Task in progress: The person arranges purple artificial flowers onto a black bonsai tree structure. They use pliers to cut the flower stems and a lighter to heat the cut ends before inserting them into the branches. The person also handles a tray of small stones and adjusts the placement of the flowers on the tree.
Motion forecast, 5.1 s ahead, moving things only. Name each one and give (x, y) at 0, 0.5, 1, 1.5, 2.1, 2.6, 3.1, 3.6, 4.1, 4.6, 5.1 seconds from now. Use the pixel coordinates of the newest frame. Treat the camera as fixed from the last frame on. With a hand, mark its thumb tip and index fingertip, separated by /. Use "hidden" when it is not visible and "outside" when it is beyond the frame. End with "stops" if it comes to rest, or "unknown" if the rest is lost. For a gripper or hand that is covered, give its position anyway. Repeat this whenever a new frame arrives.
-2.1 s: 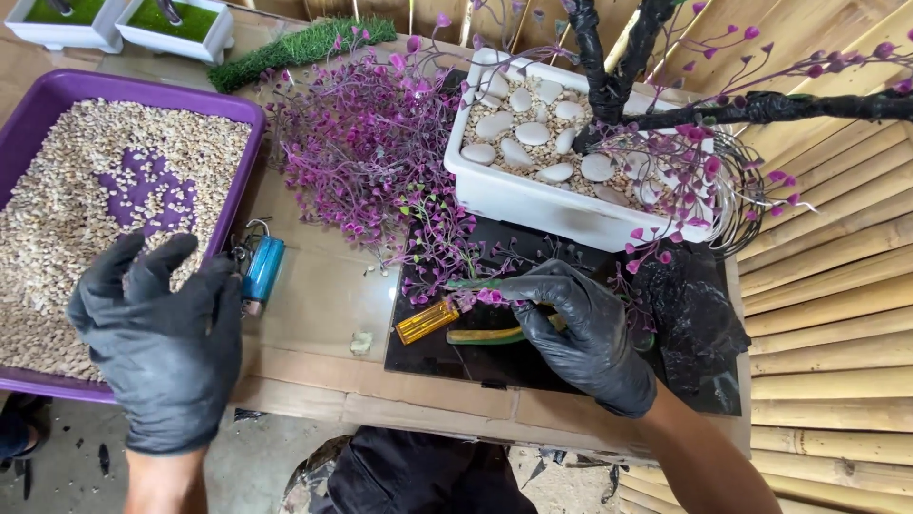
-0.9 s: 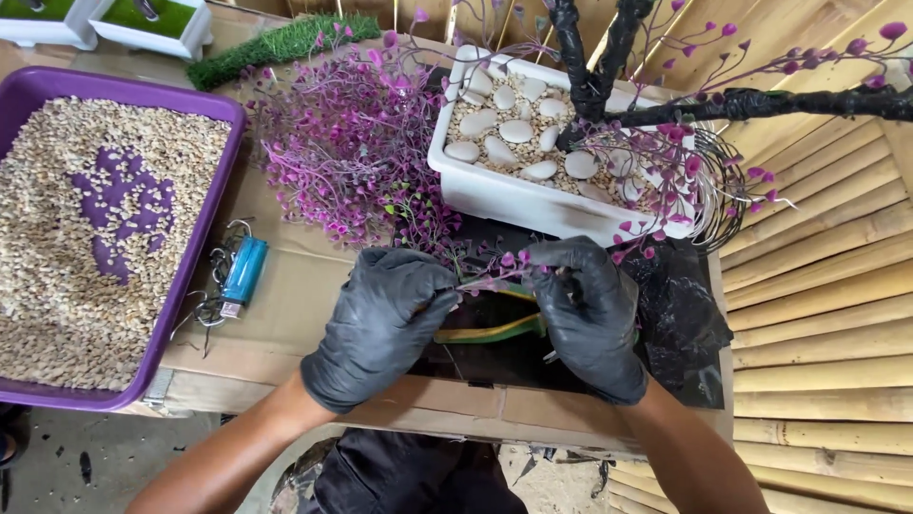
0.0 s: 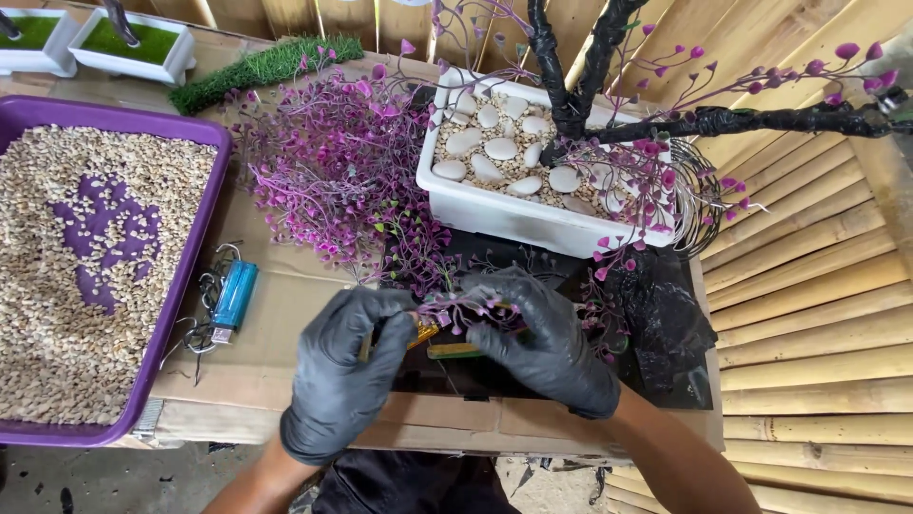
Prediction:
purple flower sprig: (456, 304) (462, 307) (471, 326) (474, 340) (352, 250) outside outside outside outside outside outside
left hand: (402, 311)/(402, 306) (408, 322)/(411, 313) (425, 339)/(427, 327) (447, 349)/(448, 325) (343, 308)/(350, 288) outside outside outside outside outside outside
right hand: (469, 334)/(470, 281) (493, 294)/(486, 285) (481, 317)/(478, 309) (481, 328)/(475, 326) (480, 330)/(478, 310) (473, 344)/(458, 329) (462, 322)/(458, 311) (462, 318)/(453, 294) (442, 155)/(442, 71) outside outside

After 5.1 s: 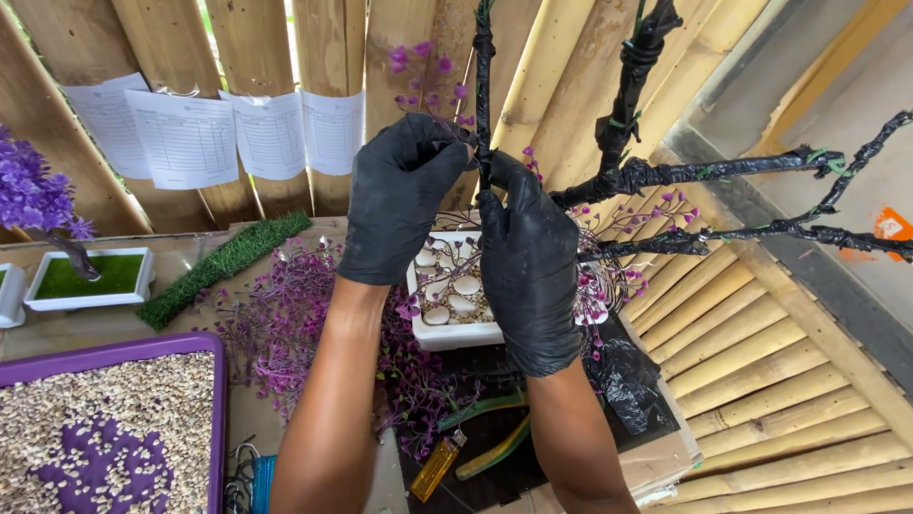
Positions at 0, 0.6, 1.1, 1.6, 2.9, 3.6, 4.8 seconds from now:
purple flower sprig: (431, 83) (447, 74) (450, 71) (446, 71) (444, 72) (417, 87) (402, 111)
left hand: (468, 142)/(475, 156) (483, 155)/(472, 143) (461, 147)/(471, 158) (471, 154)/(473, 173) (479, 164)/(471, 160) (477, 168)/(467, 155) (438, 126)/(424, 96)
right hand: (488, 190)/(494, 161) (487, 190)/(491, 176) (484, 189)/(487, 175) (485, 192)/(480, 179) (488, 193)/(503, 192) (488, 195)/(500, 190) (492, 205)/(491, 193)

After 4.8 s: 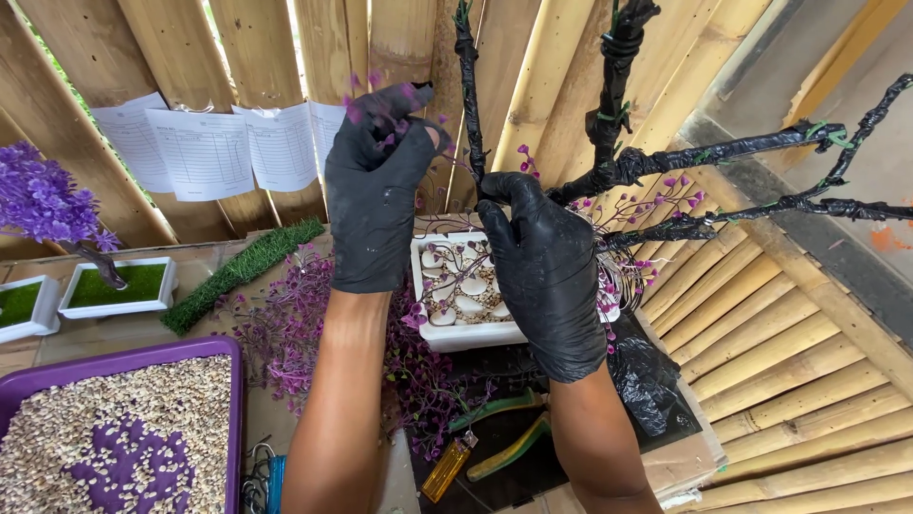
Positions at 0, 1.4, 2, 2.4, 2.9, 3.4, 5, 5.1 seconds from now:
purple flower sprig: (392, 114) (411, 82) (414, 86) (412, 85) (439, 127) stops
tangled bunch of purple artificial flowers: (292, 327) (292, 327) (292, 327) (292, 327) (292, 327) (292, 327) (343, 387) (352, 396)
left hand: (430, 127)/(415, 99) (482, 164)/(463, 150) (472, 150)/(458, 144) (441, 133)/(416, 125) (339, 137)/(316, 123) outside/(169, 471) (290, 451)/(278, 424) (297, 428)/(272, 377)
right hand: (488, 203)/(486, 191) (489, 202)/(485, 188) (486, 204)/(484, 190) (483, 203)/(486, 187) (517, 247)/(511, 231) (478, 330)/(468, 316) (347, 308)/(328, 295) (340, 300)/(330, 295)

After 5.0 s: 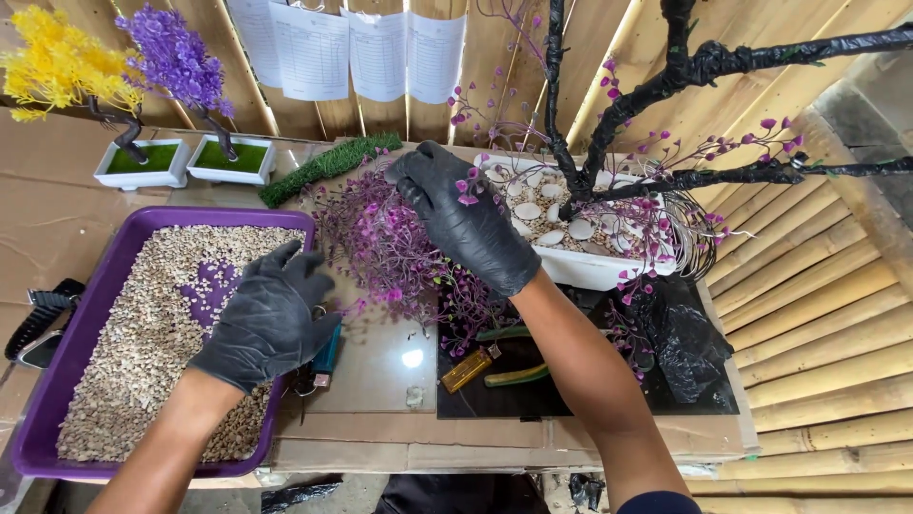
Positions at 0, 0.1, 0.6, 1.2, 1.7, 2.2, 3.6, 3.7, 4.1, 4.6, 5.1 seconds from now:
purple flower sprig: hidden hidden hidden (405, 266) (269, 242) outside outside outside outside outside outside
tangled bunch of purple artificial flowers: (388, 243) (392, 243) (398, 245) (397, 240) (456, 228) stops
left hand: (340, 309)/(335, 287) (348, 285)/(336, 239) (393, 243)/(388, 221) (402, 282)/(403, 266) (395, 228)/(359, 180) (339, 62)/(316, 69) (522, 52)/(528, 43) (533, 39)/(535, 33) (603, 24)/(613, 1) outside (594, 1)/outside
right hand: (405, 187)/(391, 172) (400, 172)/(392, 165) (410, 161)/(401, 148) (430, 143)/(417, 123) (374, 193)/(360, 180) (477, 278)/(443, 231) (586, 109)/(592, 55) (574, 109)/(582, 70) (587, 93)/(602, 65) (588, 114)/(605, 83) (589, 117)/(588, 115)

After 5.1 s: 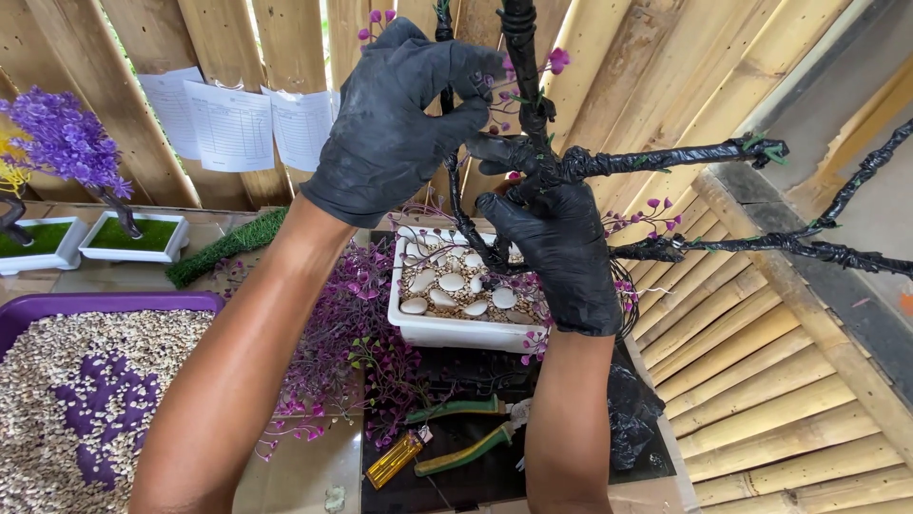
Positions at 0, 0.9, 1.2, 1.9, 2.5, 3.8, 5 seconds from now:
purple flower sprig: (514, 83) (483, 40) (497, 42) (572, 114) (557, 98) (534, 101) (487, 70)
left hand: (479, 100)/(492, 58) (455, 165)/(445, 146) (469, 139)/(451, 143) (462, 143)/(458, 142) (414, 154)/(413, 174) (451, 173)/(451, 164) (448, 160)/(451, 185)
right hand: (489, 202)/(487, 200) (487, 198)/(490, 135) (488, 198)/(494, 131) (499, 208)/(503, 154) (472, 200)/(485, 146) (459, 210)/(480, 155) (460, 203)/(470, 136)

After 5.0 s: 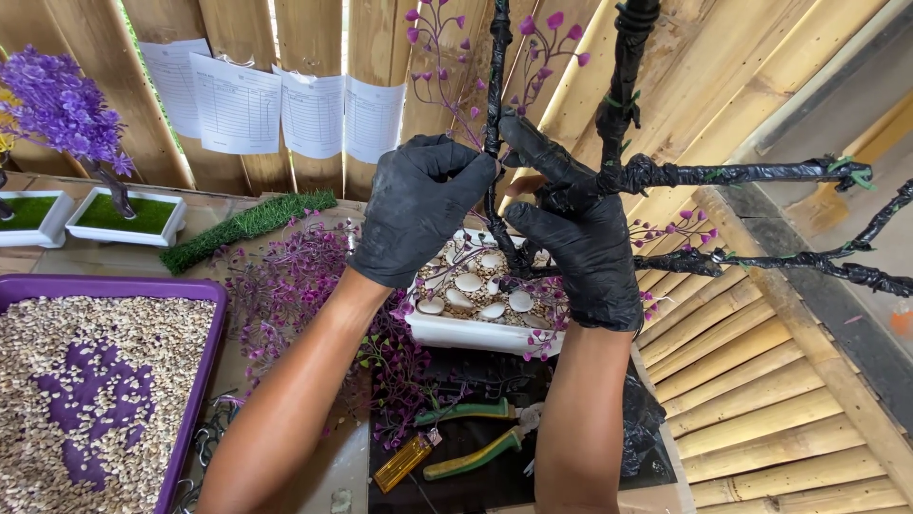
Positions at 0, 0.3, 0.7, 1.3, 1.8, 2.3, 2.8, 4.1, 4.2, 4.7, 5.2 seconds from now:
purple flower sprig: (542, 69) (539, 62) (539, 62) (585, 90) (582, 89) (586, 87) (563, 74) (558, 69) (558, 67) (551, 62) (552, 61)
left hand: (490, 160)/(488, 187) (495, 156)/(478, 197) (500, 156)/(488, 188) (495, 159)/(486, 192) (496, 168)/(486, 174) (493, 172)/(487, 162) (491, 159)/(487, 188) (487, 178)/(488, 141) (486, 173)/(489, 140) (499, 173)/(493, 168) (489, 170)/(491, 163)
right hand: (502, 207)/(517, 137) (503, 203)/(512, 133) (482, 196)/(501, 150) (515, 193)/(533, 137) (529, 195)/(531, 138) (540, 193)/(536, 138) (531, 194)/(531, 140) (501, 199)/(507, 154) stops

